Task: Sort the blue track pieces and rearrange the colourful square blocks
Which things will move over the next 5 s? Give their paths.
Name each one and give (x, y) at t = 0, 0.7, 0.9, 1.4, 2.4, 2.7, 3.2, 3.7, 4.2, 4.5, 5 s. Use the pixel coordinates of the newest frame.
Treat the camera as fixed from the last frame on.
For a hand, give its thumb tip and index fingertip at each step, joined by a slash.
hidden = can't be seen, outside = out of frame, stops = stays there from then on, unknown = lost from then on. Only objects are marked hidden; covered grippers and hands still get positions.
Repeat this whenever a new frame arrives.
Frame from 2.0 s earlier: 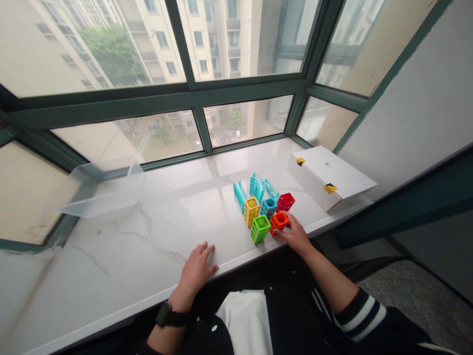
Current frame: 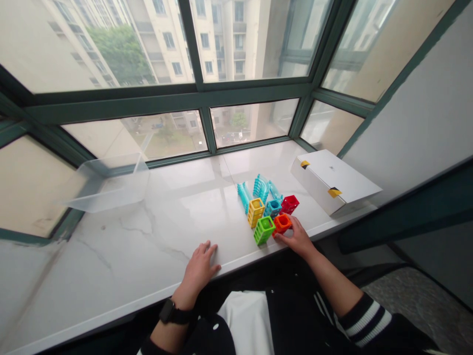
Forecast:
left hand: (215, 266)/(216, 246) (215, 266)/(216, 246) (216, 266)/(216, 247) (217, 256)/(220, 247) (215, 258)/(224, 251) (216, 257)/(224, 251) (215, 257)/(224, 251) (216, 258)/(224, 252) (216, 258)/(225, 251) (216, 258)/(224, 251) (220, 255)/(219, 243)
right hand: (277, 233)/(282, 214) (282, 238)/(282, 225) (248, 258)/(239, 260) (230, 254)/(222, 251) (231, 253)/(223, 252) (231, 253)/(224, 253) (231, 252)/(224, 254) (232, 252)/(224, 254) (235, 254)/(222, 248) (268, 221)/(264, 211) (261, 239)/(252, 226)

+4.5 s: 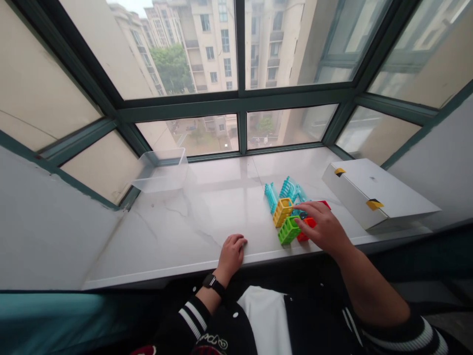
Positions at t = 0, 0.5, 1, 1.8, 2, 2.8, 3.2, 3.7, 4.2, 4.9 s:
green square block: (293, 225) (287, 227) (253, 235) (255, 234) (257, 233) (261, 235) (248, 230) (251, 232) (254, 235) (256, 235)
green square block: hidden hidden (243, 236) (248, 235) (248, 232) (239, 215) (242, 218) (242, 209) stops
green square block: hidden hidden (234, 238) hidden hidden hidden hidden (232, 237) (232, 227) (227, 222)
left hand: (240, 247)/(248, 243) (245, 245)/(245, 233) (240, 243)/(239, 231) (245, 240)/(242, 229) (245, 237)/(242, 226) (240, 220)/(234, 211) (240, 224)/(239, 212) (230, 241)/(230, 228) (229, 230)/(231, 219) (230, 236)/(230, 223)
right hand: (298, 218)/(294, 208) (287, 235)/(280, 221) (256, 241)/(254, 230) (255, 239)/(248, 230) (257, 237)/(252, 228) (261, 240)/(254, 231) (248, 233)/(244, 219) (245, 220)/(243, 207) (253, 237)/(251, 228) (258, 240)/(253, 228)

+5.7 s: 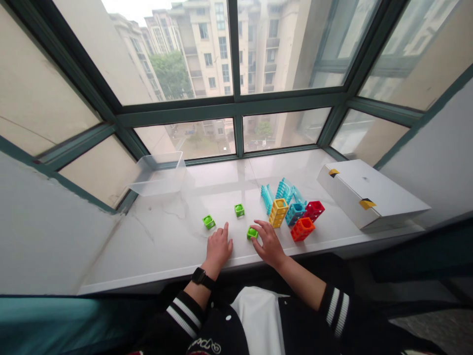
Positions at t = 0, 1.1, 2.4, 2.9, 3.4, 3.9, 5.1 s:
orange square block: (306, 225) (302, 233) (263, 236) (249, 214) stops
orange square block: hidden (290, 236) (235, 222) stops
orange square block: (296, 234) (279, 239) hidden hidden hidden (209, 241) (204, 242)
yellow square block: (281, 205) (281, 205) (281, 205) (281, 205) (281, 205) (278, 206) (260, 224)
left hand: (230, 239)/(228, 223) (261, 252)/(259, 229) (232, 225)/(235, 215) (215, 223)/(211, 220) (206, 229)/(205, 231) (204, 235)/(206, 233) (232, 229)/(236, 217)
right hand: (255, 237)/(250, 227) (301, 240)/(299, 228) (267, 243)/(265, 230) (251, 218)/(253, 212) (249, 219)/(250, 211) (273, 210)/(275, 200) (259, 230)/(261, 220)

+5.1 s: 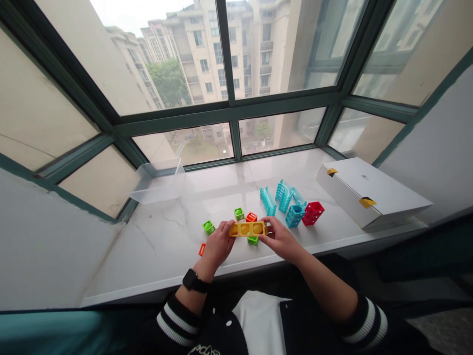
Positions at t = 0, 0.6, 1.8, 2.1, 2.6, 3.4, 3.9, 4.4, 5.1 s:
yellow square block: (259, 228) (261, 228) (252, 232) (243, 224) (249, 228) hidden hidden hidden (246, 230)
yellow square block: (234, 230) (222, 214) (228, 213) stops
yellow square block: (244, 229) (249, 227) (230, 247) stops
yellow square block: hidden hidden (236, 230) (219, 228) (215, 230) stops
blue square block: (296, 211) (296, 211) (296, 211) (296, 211) (296, 211) (260, 225) (240, 219) (239, 221) (235, 224)
blue square block: hidden hidden hidden hidden hidden (253, 229) (227, 230) (225, 236) (226, 237)
left hand: (232, 235)/(235, 222) (220, 221)/(218, 213) (238, 238)/(237, 226) (221, 233)/(219, 224) (237, 238)/(238, 224) (251, 239)/(248, 222) (227, 234)/(226, 221) (224, 233)/(225, 230) (229, 208)/(228, 204)
right hand: (258, 235)/(260, 224) (260, 233)/(263, 225) (252, 237)/(254, 228) (245, 231)/(244, 220) (246, 232)/(245, 220) (260, 231)/(254, 214) (240, 224)/(240, 214) (244, 227)/(244, 217) (251, 241)/(249, 227)

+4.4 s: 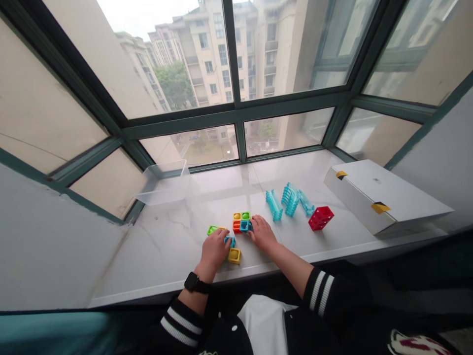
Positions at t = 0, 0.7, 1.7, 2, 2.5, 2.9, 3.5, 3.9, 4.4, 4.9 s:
red square block: (324, 215) (324, 215) (317, 211) (312, 220) (265, 231) (264, 235) hidden hidden hidden hidden
red square block: hidden hidden hidden (307, 226) (250, 237) (243, 238) (248, 241) (246, 242) (244, 250) (244, 248)
red square block: hidden hidden hidden (301, 231) (244, 241) (237, 243) (234, 247) (221, 234) (222, 215) (223, 220)
left hand: (229, 237)/(230, 234) (234, 211)/(233, 206) (231, 233)/(226, 228) (230, 230)/(226, 231) (250, 244)/(246, 233) (243, 244)/(240, 230) (242, 247)/(239, 229) (227, 233)/(223, 221) (225, 214)/(222, 208) (219, 219)/(224, 215)
right hand: (250, 231)/(249, 220) (257, 246)/(255, 231) (305, 209)/(312, 197) (308, 221)/(307, 211) (259, 231)/(261, 226) (261, 235)/(262, 222) (249, 247)/(246, 233) (249, 249)/(243, 236) (251, 255)/(242, 241) (252, 251)/(249, 235)

